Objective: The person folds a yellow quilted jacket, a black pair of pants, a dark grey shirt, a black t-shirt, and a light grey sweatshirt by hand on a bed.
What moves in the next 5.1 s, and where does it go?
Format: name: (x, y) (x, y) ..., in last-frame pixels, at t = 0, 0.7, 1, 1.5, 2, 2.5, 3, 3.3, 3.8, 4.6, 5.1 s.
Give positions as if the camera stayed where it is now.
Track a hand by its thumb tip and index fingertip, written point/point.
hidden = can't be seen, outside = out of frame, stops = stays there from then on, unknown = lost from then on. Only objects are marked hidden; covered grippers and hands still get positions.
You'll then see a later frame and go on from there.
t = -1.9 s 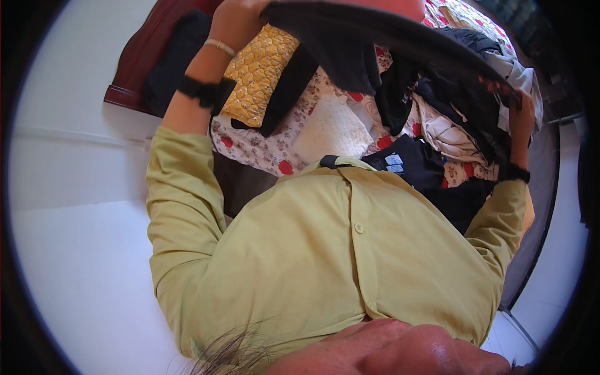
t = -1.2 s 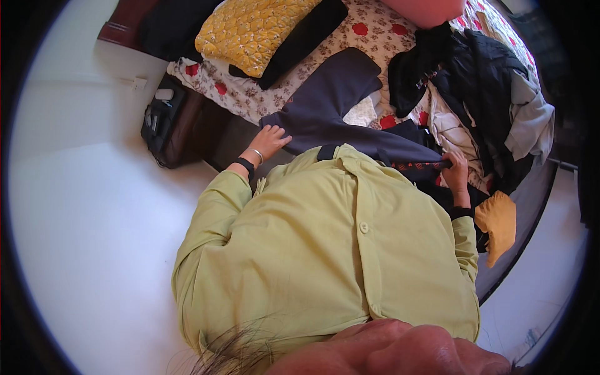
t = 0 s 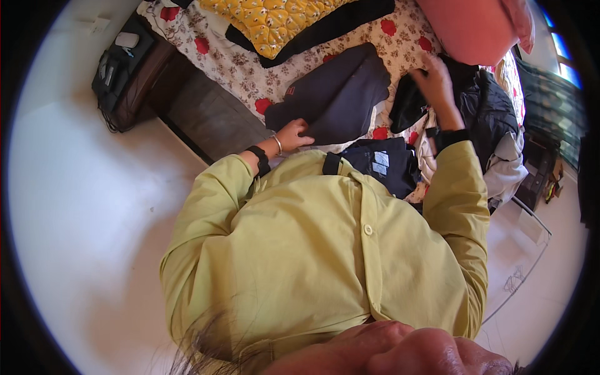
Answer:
dark grey shirt with red print: (336, 96) (349, 92) (353, 99) (364, 77) (368, 78) (370, 81) (402, 87) (459, 130) (392, 181) (406, 179) (406, 179)
black shirt with embroidered design: (411, 98) (411, 98) (411, 98) (411, 98) (411, 98) (411, 98) (411, 98) (411, 98) (411, 98) (422, 91) (430, 94)
left hand: (312, 142)/(308, 135) (311, 104)/(314, 106) (328, 75)/(338, 74) (336, 72)/(336, 82) (334, 71)/(329, 72) (338, 68)/(321, 59) (375, 57)/(372, 58) (430, 91)/(434, 87) (345, 161)/(343, 157) (298, 119)/(298, 116) (298, 108)/(299, 105)
right hand: (413, 71)/(420, 53) (341, 129)/(333, 108) (353, 141)/(344, 118) (387, 94)/(377, 96) (386, 108)/(380, 108) (383, 104)/(369, 107) (409, 109)/(399, 107) (455, 154)/(451, 145) (386, 206)/(383, 201) (391, 122)/(399, 121) (456, 115)/(450, 116)

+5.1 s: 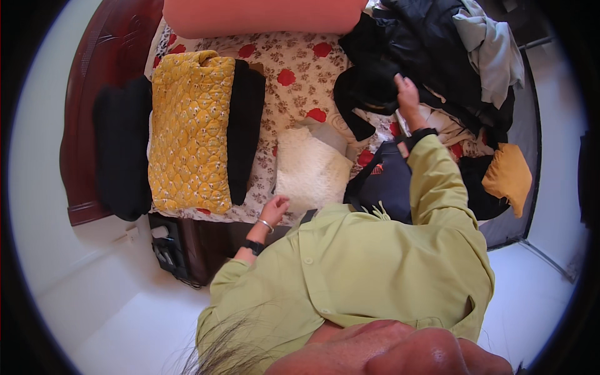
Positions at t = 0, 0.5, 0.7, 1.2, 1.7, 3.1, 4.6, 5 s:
black shirt with embroidered design: (366, 86) (371, 108) (357, 128) (315, 130) (303, 110) (308, 209) (169, 195) (210, 198)
left hand: (288, 204)/(288, 200) (331, 141)/(309, 105) (305, 138)/(299, 121) (205, 150)/(208, 122) (36, 214)/(49, 141) outside unknown
right hand: (398, 78)/(395, 85) (462, 41)/(443, 33) (470, 68)/(464, 61) (477, 95)/(483, 103) (560, 118)/(543, 85) unknown

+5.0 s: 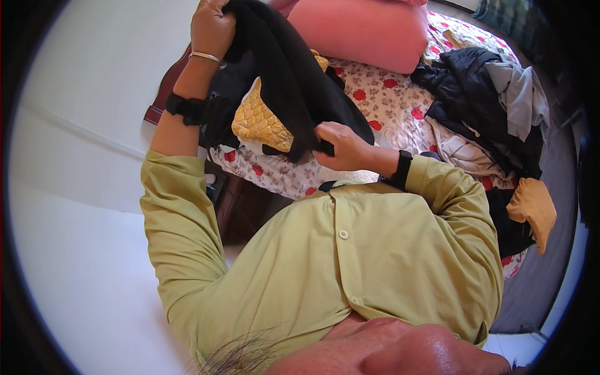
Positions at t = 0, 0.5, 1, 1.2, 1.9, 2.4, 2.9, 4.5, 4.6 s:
black shirt with embroidered design: (295, 82) (292, 80) (289, 80) (271, 75) (276, 86) (282, 79) (281, 91) (327, 71) (330, 65)
left hand: (227, 10)/outside (221, 9)/outside (202, 13)/(211, 1) (198, 11)/outside (195, 9)/outside (194, 8)/outside (205, 10)/outside (257, 41)/(260, 33) (248, 23)/(254, 17)
right hand: (318, 152)/(321, 142) (341, 147)/(344, 140) (360, 177)/(361, 168) (359, 152)/(361, 142) (341, 149)/(339, 140) (347, 125)/(338, 116) (321, 169)/(325, 144) (474, 100)/(478, 97) (479, 93)/(483, 89)

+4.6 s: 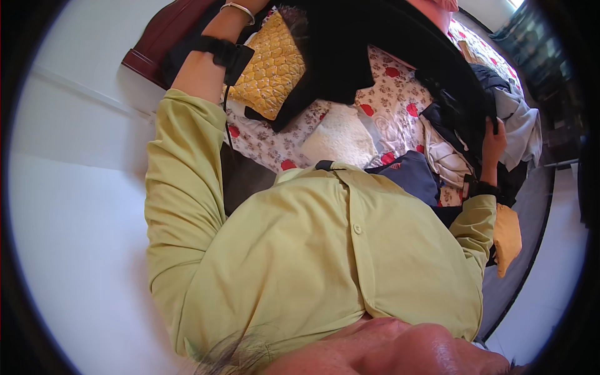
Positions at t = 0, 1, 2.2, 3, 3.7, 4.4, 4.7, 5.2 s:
black shirt with embroidered design: (352, 42) (330, 140) (331, 120) (342, 132) (348, 130) (341, 146) (346, 140) (349, 138)
left hand: outside (301, 201)/(303, 199) (287, 144)/(300, 136) (323, 137)/(317, 122) (329, 131)/(330, 132) (308, 159)/(304, 155) (319, 151)/(334, 131) unknown
right hand: (488, 119)/(492, 117) (427, 96)/(430, 89) (330, 164)/(322, 152) (358, 154)/(355, 158) (365, 151)/(355, 160) (349, 173)/(350, 181) (354, 167)/(363, 171) (375, 205)/(382, 203)

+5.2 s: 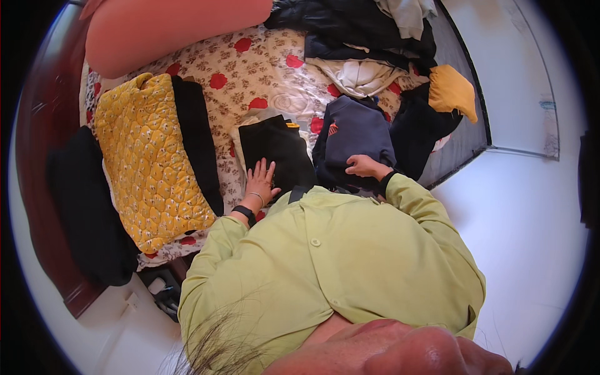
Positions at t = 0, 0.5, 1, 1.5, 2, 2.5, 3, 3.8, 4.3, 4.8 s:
light grey sweatshirt: (408, 14) (408, 14) (408, 14) (408, 14) (408, 14) (408, 14) outside (428, 45) (386, 77) (361, 87)
right hand: (347, 172)/(347, 163) (345, 196)/(346, 188) (362, 203)/(359, 201) (366, 203)/(361, 205) (386, 119)/(379, 122) (396, 56)/(398, 57) (403, 26)/(406, 31) (325, 110)/(328, 116) (348, 117)/(345, 115) (345, 80)/(343, 72)

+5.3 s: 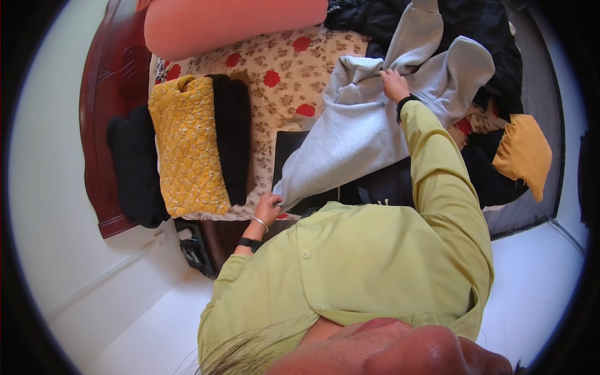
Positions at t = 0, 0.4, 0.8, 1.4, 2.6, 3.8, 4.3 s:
light grey sweatshirt: (370, 122) (370, 118) (333, 60) (310, 161) (323, 152) (300, 176) (303, 151)
left hand: (278, 207)/(280, 200) (277, 205)/(278, 198) (225, 144)/(222, 142) (306, 184)/(318, 161) (277, 214)/(276, 203) (275, 171)/(273, 160) (271, 193)/(270, 180)

